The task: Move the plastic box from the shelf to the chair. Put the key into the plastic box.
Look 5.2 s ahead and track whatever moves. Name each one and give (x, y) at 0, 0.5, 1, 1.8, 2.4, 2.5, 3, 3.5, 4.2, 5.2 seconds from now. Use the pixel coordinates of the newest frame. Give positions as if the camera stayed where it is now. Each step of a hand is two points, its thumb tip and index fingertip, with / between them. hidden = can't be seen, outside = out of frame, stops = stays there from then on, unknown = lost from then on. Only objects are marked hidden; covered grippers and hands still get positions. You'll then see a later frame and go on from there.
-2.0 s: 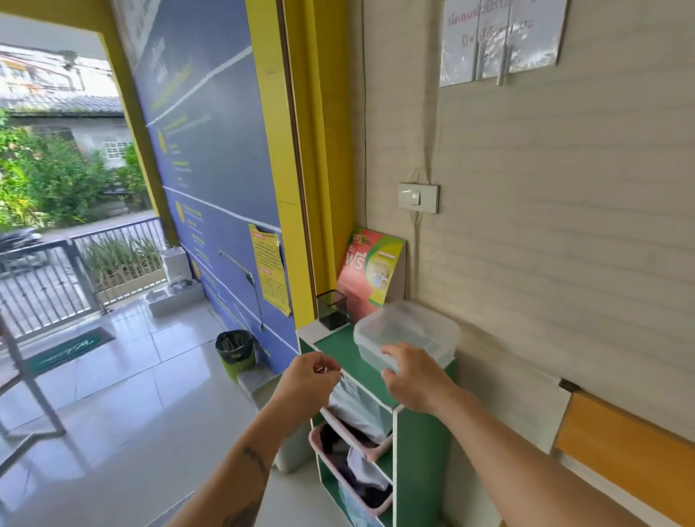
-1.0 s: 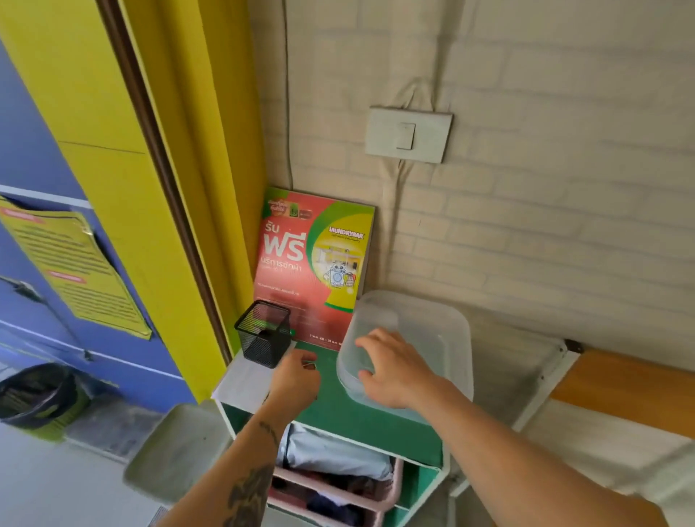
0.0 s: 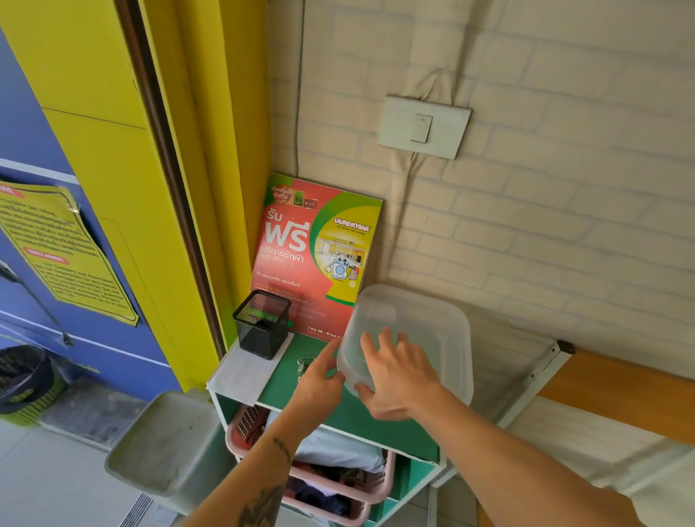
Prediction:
clear plastic box lid: (407, 346) (407, 344) (407, 342) (416, 340) (414, 343) (412, 342) (510, 375) (651, 503) outside outside
left hand: (337, 377)/(347, 339) (341, 375)/(349, 339) (339, 376)/(345, 339) (326, 342)/(336, 321) (390, 331)/(376, 300) (394, 332)/(378, 300) (493, 385)/(478, 339) (637, 521)/(607, 456) outside/(526, 523) (568, 517)/(571, 490)
right hand: (358, 385)/(367, 330) (354, 378)/(365, 331) (358, 358)/(371, 319) (372, 369)/(380, 353) (465, 351)/(484, 332) (463, 352)/(479, 331) (573, 400)/(586, 374) outside outside (625, 497)/(604, 458)

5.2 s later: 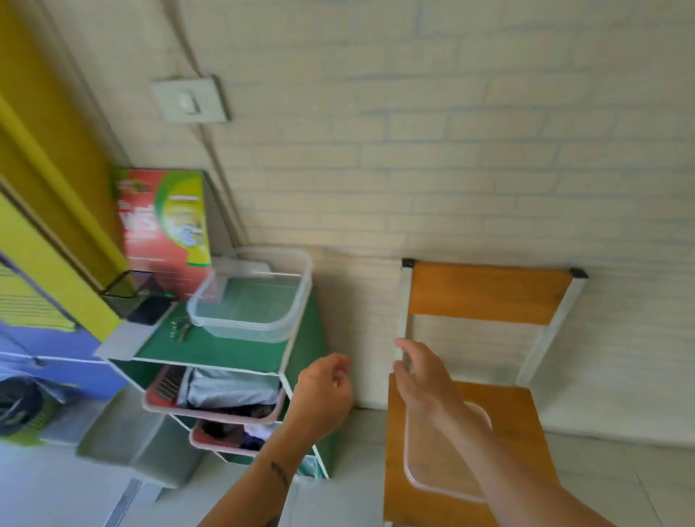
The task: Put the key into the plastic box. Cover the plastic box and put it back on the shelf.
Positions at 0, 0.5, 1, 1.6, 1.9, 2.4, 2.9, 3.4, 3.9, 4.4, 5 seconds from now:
small metal keys on a ring: (179, 328) (179, 328) (180, 316) (181, 300) (182, 291) (247, 281) (235, 308) (240, 308) stops
left hand: (334, 378)/(349, 362) (194, 335)/(213, 320) (174, 327)/(183, 308) (174, 330)/(187, 319) (174, 294)/(186, 286) (232, 284)/(249, 276) (230, 278)/(245, 273) (246, 275)/(258, 269) (384, 353)/(393, 345) (429, 428)/(418, 401) (433, 453)/(421, 425)
right hand: (394, 358)/(392, 336) (267, 311)/(275, 290) (256, 300)/(273, 276) (268, 296)/(290, 272) (268, 296)/(289, 275) (266, 296)/(288, 275) (263, 295)/(289, 272) (287, 290)/(311, 270) (441, 379)/(455, 361) (467, 438)/(475, 418) (465, 453)/(473, 437)

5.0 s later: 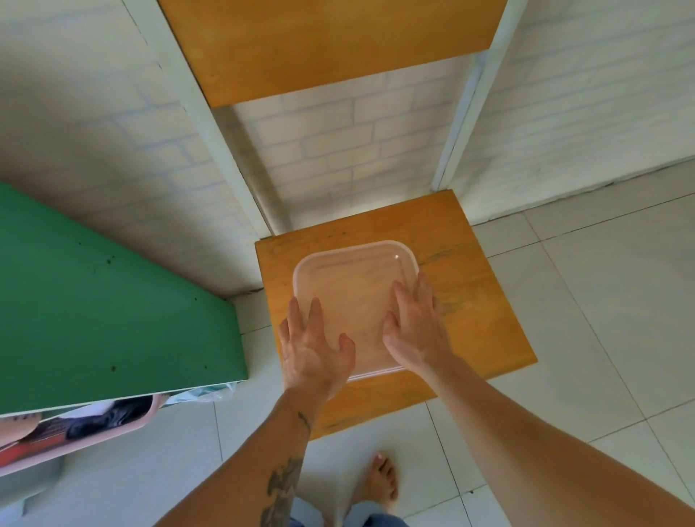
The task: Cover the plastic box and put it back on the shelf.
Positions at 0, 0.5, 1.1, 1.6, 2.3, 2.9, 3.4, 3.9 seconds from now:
clear plastic box lid: (356, 309) (340, 282) hidden hidden hidden outside outside outside
left hand: (344, 336)/(318, 301) (261, 303)/(247, 248) unknown
right hand: (388, 312)/(395, 284) (394, 280)/(410, 231) unknown

